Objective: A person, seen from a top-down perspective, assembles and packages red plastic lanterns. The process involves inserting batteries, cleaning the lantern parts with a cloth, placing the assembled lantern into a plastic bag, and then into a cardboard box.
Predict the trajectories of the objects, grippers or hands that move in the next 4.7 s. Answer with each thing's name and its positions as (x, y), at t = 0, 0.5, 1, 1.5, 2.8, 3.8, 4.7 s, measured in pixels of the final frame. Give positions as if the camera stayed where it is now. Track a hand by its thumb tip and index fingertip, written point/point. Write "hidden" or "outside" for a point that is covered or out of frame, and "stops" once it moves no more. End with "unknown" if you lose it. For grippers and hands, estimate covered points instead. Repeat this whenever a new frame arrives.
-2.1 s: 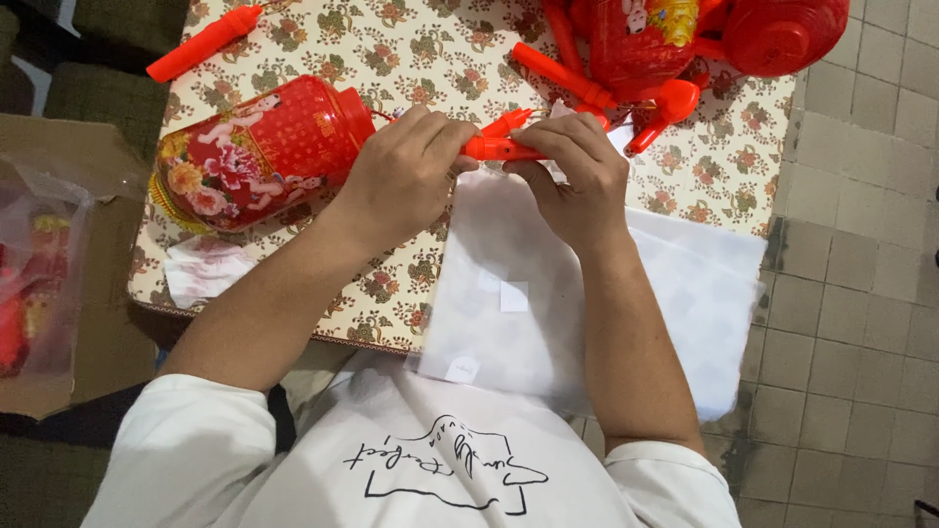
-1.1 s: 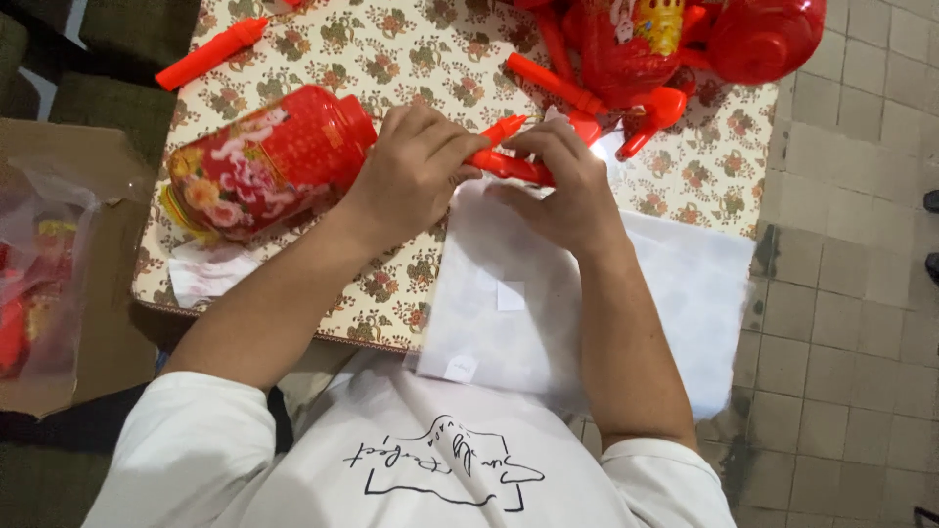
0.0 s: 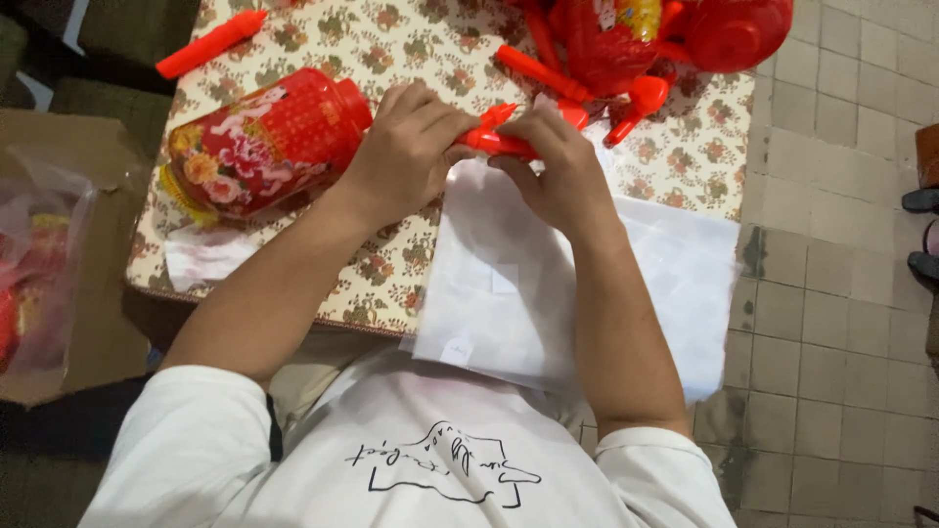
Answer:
red decorated lantern with yellow fringe: (267, 145) (267, 145) (267, 145) (267, 145) (406, 164) (436, 172) (467, 157)
red plastic lantern handle: (499, 142) (498, 137) (494, 140) (506, 156) (525, 183) stops
crumpled white cleaning tissue: (547, 106) (547, 106) (547, 106) (547, 106) (489, 135) (542, 109) (537, 108)
left hand: (482, 148)/(478, 124) (476, 143)/(476, 124) (484, 151)/(479, 124) (485, 162)/(477, 112) (434, 226)/(417, 93) (466, 200)/(458, 87) (485, 161)/(468, 68)
right hand: (491, 154)/(499, 130) (491, 156)/(507, 124) (505, 148)/(506, 135) (511, 161)/(511, 151) (517, 133)/(509, 117) (545, 136)/(551, 91) (544, 146)/(531, 105)

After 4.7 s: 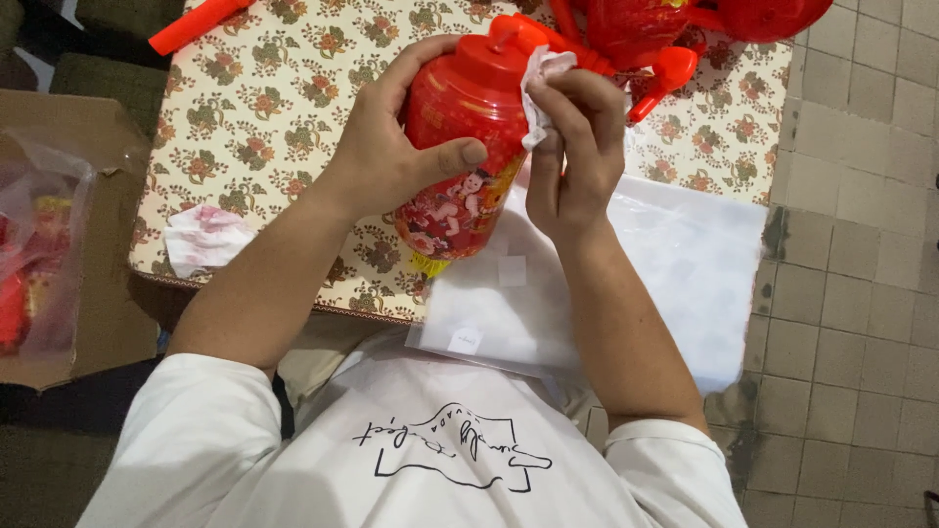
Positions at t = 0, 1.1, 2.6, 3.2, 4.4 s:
red decorated lantern with yellow fringe: (461, 150) (421, 136) (451, 135) (459, 150) (452, 110)
crumpled white cleaning tissue: (541, 91) (504, 81) (551, 105) (559, 98) (462, 169)
left hand: (484, 151)/(466, 45) (372, 54)/(445, 43) (406, 65)/(456, 37) (479, 151)/(464, 61) (451, 106)/(443, 48)
right hand: (549, 133)/(535, 87) (515, 195)/(509, 109) (544, 140)/(563, 122) (569, 140)/(565, 94) (467, 190)/(464, 187)

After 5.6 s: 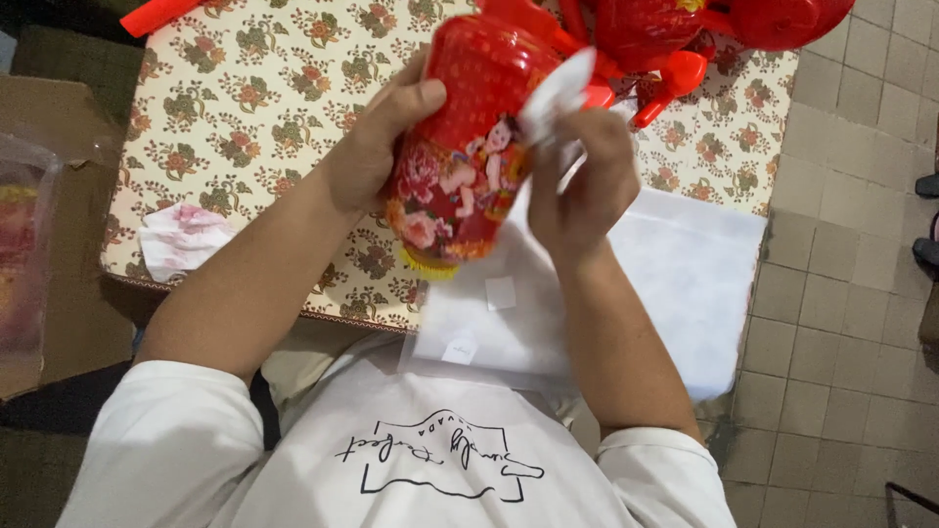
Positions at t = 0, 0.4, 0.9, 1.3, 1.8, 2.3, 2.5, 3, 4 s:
red decorated lantern with yellow fringe: (469, 144) (463, 130) (471, 115) (470, 116) (481, 153) (457, 117) (467, 146) (468, 138) (440, 158)
crumpled white cleaning tissue: (556, 95) (505, 152) (493, 157) (478, 170) (575, 104) (467, 200) (551, 108) (538, 109) (519, 134)
left hand: (451, 95)/(489, 61) (439, 82)/(477, 50) (437, 85)/(459, 32) (450, 105)/(460, 29) (462, 166)/(499, 66) (399, 69)/(478, 74) (435, 99)/(501, 97) (444, 107)/(481, 47) (424, 88)/(471, 79)
right hand: (557, 141)/(559, 133) (528, 180)/(514, 170) (503, 175)/(499, 175) (493, 191)/(488, 183) (591, 151)/(584, 99) (492, 231)/(471, 212) (562, 148)/(552, 130) (529, 157)/(539, 131) (510, 171)/(524, 145)

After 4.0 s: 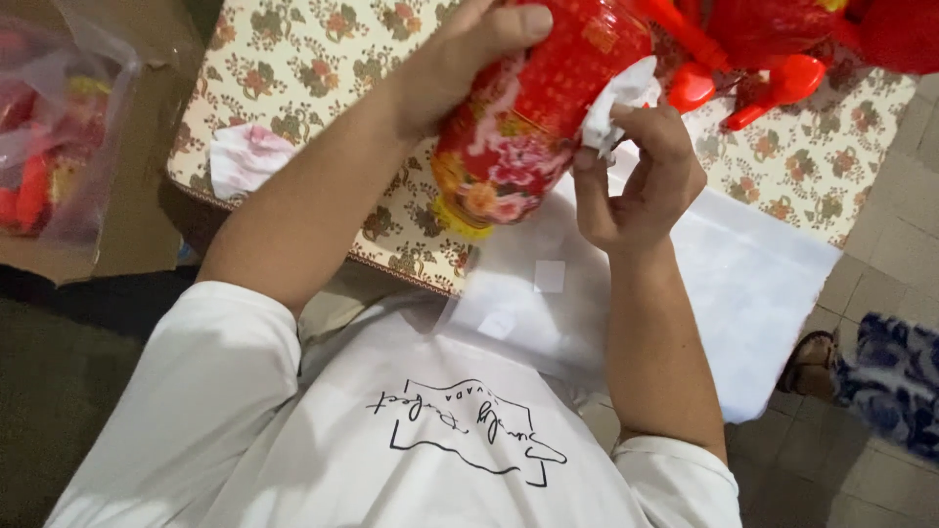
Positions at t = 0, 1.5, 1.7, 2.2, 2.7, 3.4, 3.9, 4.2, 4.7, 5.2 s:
red decorated lantern with yellow fringe: (536, 114) (461, 153) (496, 150) (518, 138) (538, 112) (528, 107) (517, 112) (508, 90) (534, 114) (514, 41)
crumpled white cleaning tissue: (619, 106) (544, 166) (572, 150) (603, 119) (625, 96) (618, 64) (622, 57) (570, 111) (645, 35) (591, 73)
left hand: (552, 28)/(583, 34) (401, 164)/(521, 101) (443, 144)/(552, 84) (496, 97)/(572, 28) (509, 137)/(573, 11) (510, 25)/outside outside outside outside/(593, 27) outside
right hand: (598, 144)/(622, 118) (574, 176)/(547, 178) (616, 170)/(578, 159) (601, 171)/(600, 134) (637, 130)/(620, 109) (613, 114)/(616, 85) (605, 111)/(619, 77) (578, 158)/(565, 121) (636, 93)/(650, 52) (591, 140)/(597, 97)

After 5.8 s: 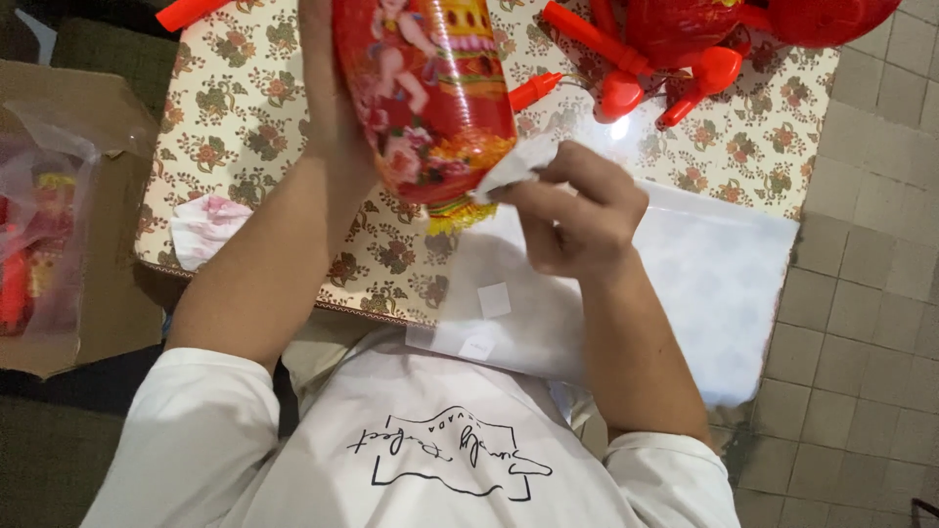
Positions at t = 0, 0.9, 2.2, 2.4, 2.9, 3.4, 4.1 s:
red decorated lantern with yellow fringe: (425, 88) (478, 116) outside outside (471, 14) (491, 38) (492, 14)
crumpled white cleaning tissue: (514, 169) (565, 68) (576, 42) (535, 78) (576, 59) (582, 84) (556, 121)
left hand: (347, 8)/outside (421, 28)/(494, 14) (493, 98)/outside (488, 95)/outside (476, 87)/outside (472, 85)/outside (462, 63)/outside
right hand: (528, 182)/(488, 199) (559, 131)/(569, 82) (567, 98)/(575, 67) (534, 121)/(540, 102) (567, 115)/(585, 91) (577, 134)/(581, 104) (536, 159)/(543, 139)

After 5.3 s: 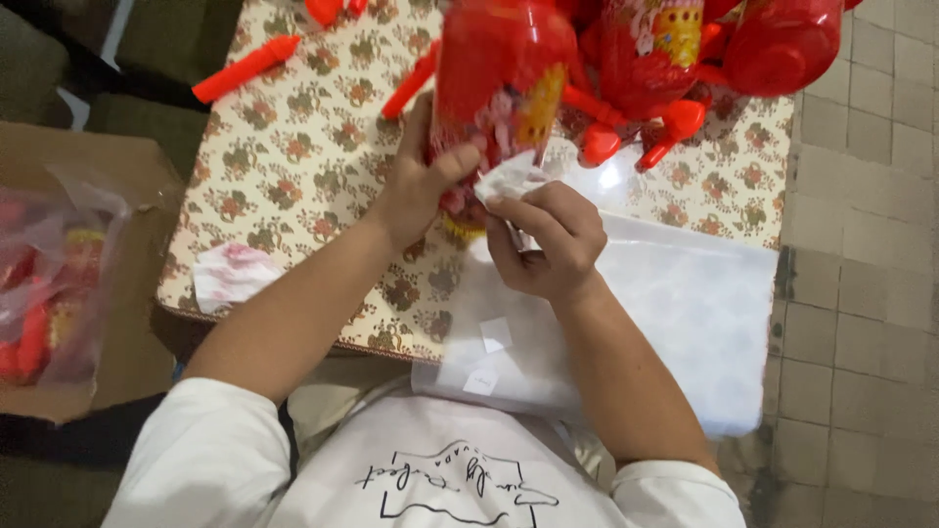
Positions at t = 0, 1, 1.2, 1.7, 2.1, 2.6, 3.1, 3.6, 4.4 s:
red decorated lantern with yellow fringe: (496, 103) (436, 113) (446, 113) (448, 127) (442, 122) (474, 177) (476, 236) (471, 251) (472, 242)
red plastic lantern handle: (412, 81) (327, 128) stops
crumpled white cleaning tissue: (509, 180) (505, 179) (482, 189) (492, 202) (516, 177) (546, 122) (545, 139) (544, 162) (543, 159)
left hand: (483, 155)/(471, 95) (407, 85)/(413, 57) (425, 97)/(420, 64) (418, 98)/(428, 71) (402, 92)/(442, 75) (458, 116)/(496, 137) (483, 187)/(506, 164) (493, 229)/(505, 168) (505, 219)/(508, 158)
right hand: (502, 208)/(498, 203) (502, 207)/(497, 206) (495, 224)/(476, 221) (509, 229)/(484, 238) (530, 204)/(506, 209) (553, 163)/(544, 138) (571, 157)/(549, 136) (546, 185)/(532, 153) (556, 172)/(541, 142)

